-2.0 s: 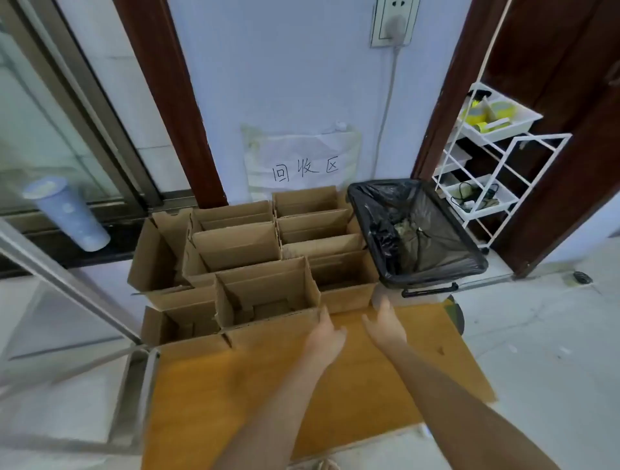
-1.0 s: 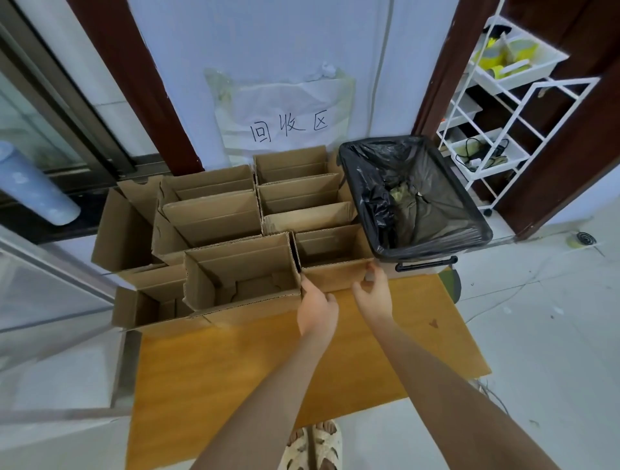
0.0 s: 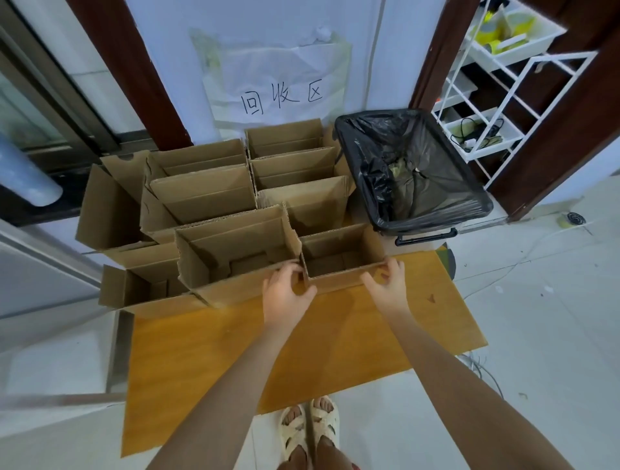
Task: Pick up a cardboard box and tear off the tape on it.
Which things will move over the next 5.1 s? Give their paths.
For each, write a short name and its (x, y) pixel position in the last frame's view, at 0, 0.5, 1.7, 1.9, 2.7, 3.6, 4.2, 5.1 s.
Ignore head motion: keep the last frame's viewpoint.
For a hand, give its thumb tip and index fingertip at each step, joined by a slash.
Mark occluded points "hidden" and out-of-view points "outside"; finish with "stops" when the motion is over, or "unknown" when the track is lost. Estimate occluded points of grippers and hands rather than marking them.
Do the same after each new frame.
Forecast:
small brown cardboard box: (343, 258) (341, 274) (286, 373) (282, 367) (300, 373) (282, 390) (281, 397) (273, 404)
strip of clear packing tape: hidden hidden hidden (241, 371) (298, 360) (289, 384) (296, 385) (294, 387)
left hand: (314, 286)/(305, 275) (322, 287)/(301, 261) (267, 385)/(234, 353) (263, 375)/(236, 347) (294, 406)/(249, 342) (281, 402)/(274, 353) (282, 404)/(276, 361) (294, 418)/(269, 339)
right hand: (362, 273)/(379, 256) (348, 281)/(367, 257) (319, 366)/(331, 331) (302, 400)/(328, 337) (325, 354)/(333, 343) (330, 347)/(336, 315) (291, 388)/(284, 369) (279, 417)/(278, 368)

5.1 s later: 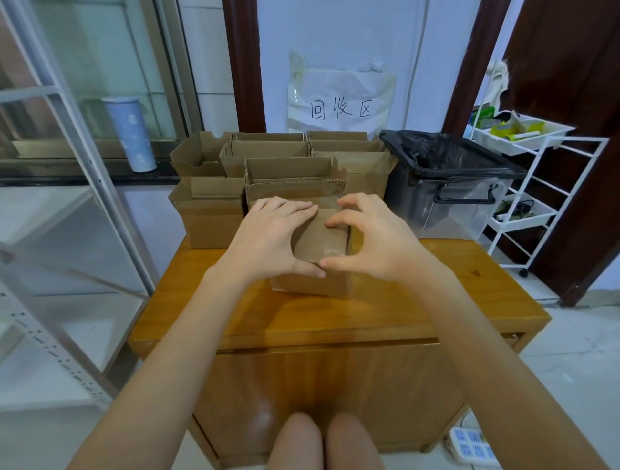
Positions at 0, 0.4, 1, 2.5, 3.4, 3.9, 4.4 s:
small brown cardboard box: (312, 248) (307, 264) (307, 266) (310, 266) stops
left hand: (330, 273)/(316, 201) (335, 266)/(322, 211) (335, 263)/(320, 212) (322, 247)/(323, 228) (323, 247)/(322, 230) (323, 251)/(325, 234) (323, 252)/(326, 235)
right hand: (317, 259)/(321, 220) (323, 256)/(325, 238) (334, 261)/(337, 254) (337, 254)/(340, 247) (340, 228)/(329, 219) (342, 229)/(332, 227) (343, 228)/(337, 233)

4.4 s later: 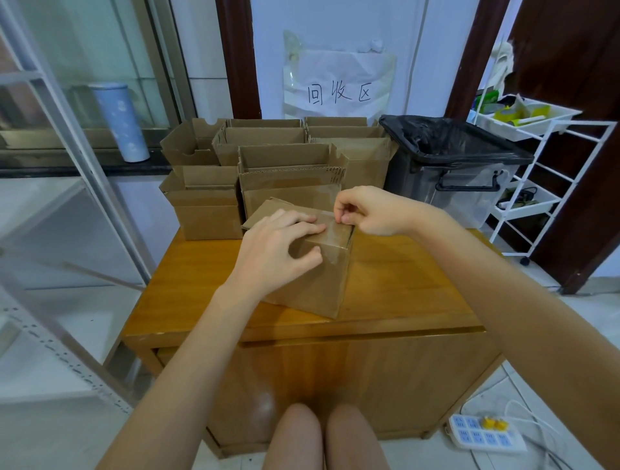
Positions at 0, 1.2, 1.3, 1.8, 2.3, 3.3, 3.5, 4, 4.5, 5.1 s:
strip of clear packing tape: (338, 235) (336, 242) (336, 242) (337, 243) (336, 243) (336, 246) (337, 246) (358, 231) (358, 233) (365, 241)
left hand: (320, 243)/(324, 225) (319, 239)/(322, 230) (318, 239)/(321, 229) (319, 240)/(324, 225) (320, 239)/(326, 224) (319, 236)/(323, 224) (327, 244)/(324, 226) (335, 246)/(324, 229) (341, 248)/(325, 227) (341, 247)/(326, 226)
right hand: (341, 218)/(335, 223) (344, 240)/(329, 210) (341, 250)/(329, 229) (324, 249)/(322, 226) (326, 242)/(327, 242) (344, 244)/(343, 243) (346, 241)/(342, 241) (332, 245)/(369, 251) (349, 245)/(356, 260) (374, 249)/(370, 264)

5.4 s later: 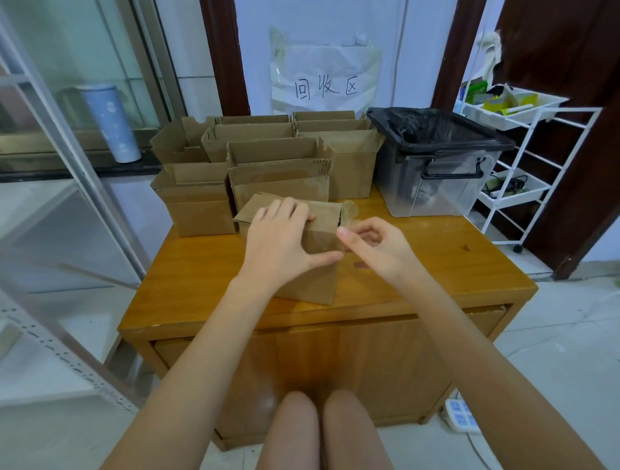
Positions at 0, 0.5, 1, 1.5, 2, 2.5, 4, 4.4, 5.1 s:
small brown cardboard box: (300, 252) (302, 253) (312, 246) (326, 265) (329, 256) (337, 255) stops
strip of clear packing tape: (348, 219) (352, 211) (333, 179) (299, 195) (294, 192) (297, 205) (298, 226) stops
left hand: (346, 247)/(308, 219) (344, 233)/(306, 208) (308, 197)/(300, 176) (297, 218)/(289, 203) (302, 219)/(289, 201) (313, 230)/(298, 213) (319, 254)/(306, 235) stops
right hand: (337, 229)/(348, 234) (350, 217)/(354, 226) (352, 177)/(350, 182) (304, 194)/(313, 196) (320, 191)/(299, 202) (302, 209)/(304, 210) (298, 218)/(299, 218) (296, 211)/(301, 213) (297, 204)/(303, 203)

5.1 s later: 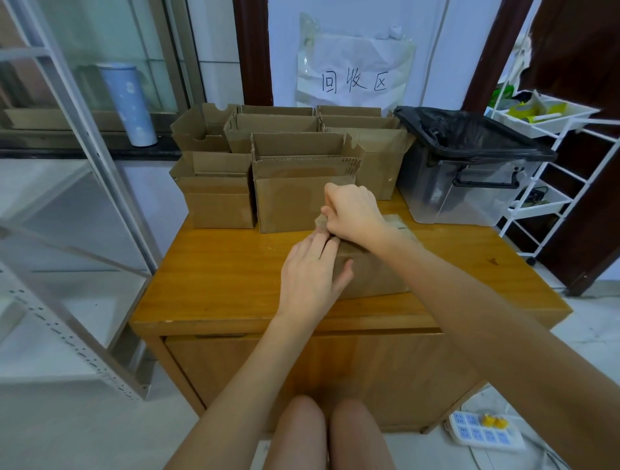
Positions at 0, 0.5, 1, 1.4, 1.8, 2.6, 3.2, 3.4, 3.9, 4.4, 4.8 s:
small brown cardboard box: (368, 260) (367, 262) (365, 268) (357, 271) (356, 270) (349, 273) stops
strip of clear packing tape: (323, 225) (331, 230) (333, 237) (320, 237) (330, 235) (318, 229) (324, 231) (324, 229) (320, 234) (316, 229) (317, 228)
left hand: (347, 259)/(335, 240) (347, 258)/(332, 239) (343, 260)/(325, 248) (341, 267)/(317, 253) (340, 266)/(316, 254) (307, 240)/(300, 228) (314, 230)/(310, 226) (312, 224)/(304, 226) (306, 228)/(307, 223) (305, 231)/(300, 232) (288, 242)/(295, 235)
right hand: (323, 204)/(330, 203) (309, 214)/(312, 215) (307, 219)/(311, 217) (303, 219)/(302, 224) (297, 230)/(302, 240) (316, 220)/(321, 217) (324, 222)/(329, 228) (324, 220)/(328, 225) (315, 231)/(318, 219) (323, 217)/(321, 219) (321, 224)/(321, 221)

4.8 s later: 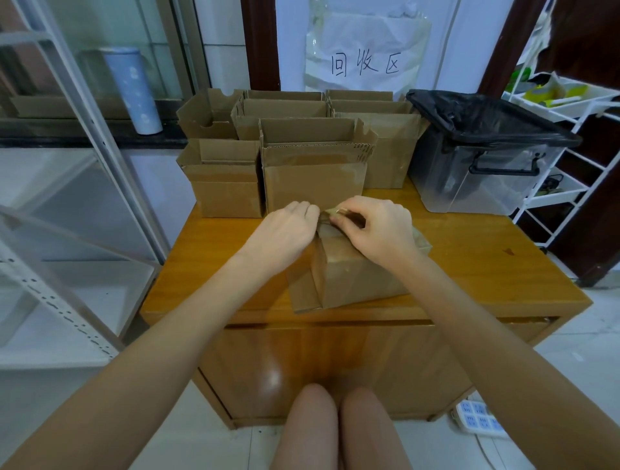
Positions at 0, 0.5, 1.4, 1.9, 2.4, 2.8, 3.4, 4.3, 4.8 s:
strip of clear packing tape: (328, 217) (324, 215) (325, 224) (324, 214) (328, 211) (329, 209) (328, 209) (349, 208) (341, 222)
left hand: (298, 232)/(306, 224) (307, 225)/(306, 222) (296, 237)/(299, 232) (305, 228)/(306, 212) (304, 209)/(308, 206) (308, 200)/(316, 200) (309, 201)/(315, 197) (353, 222)/(350, 216) (349, 246)/(343, 234)
right hand: (333, 213)/(332, 210) (332, 205)/(337, 207) (326, 224)/(328, 219) (325, 216)/(337, 221) (326, 214)/(340, 223) (328, 213)/(344, 223) (331, 209)/(339, 218) (354, 184)/(346, 212) (342, 219)/(345, 216)

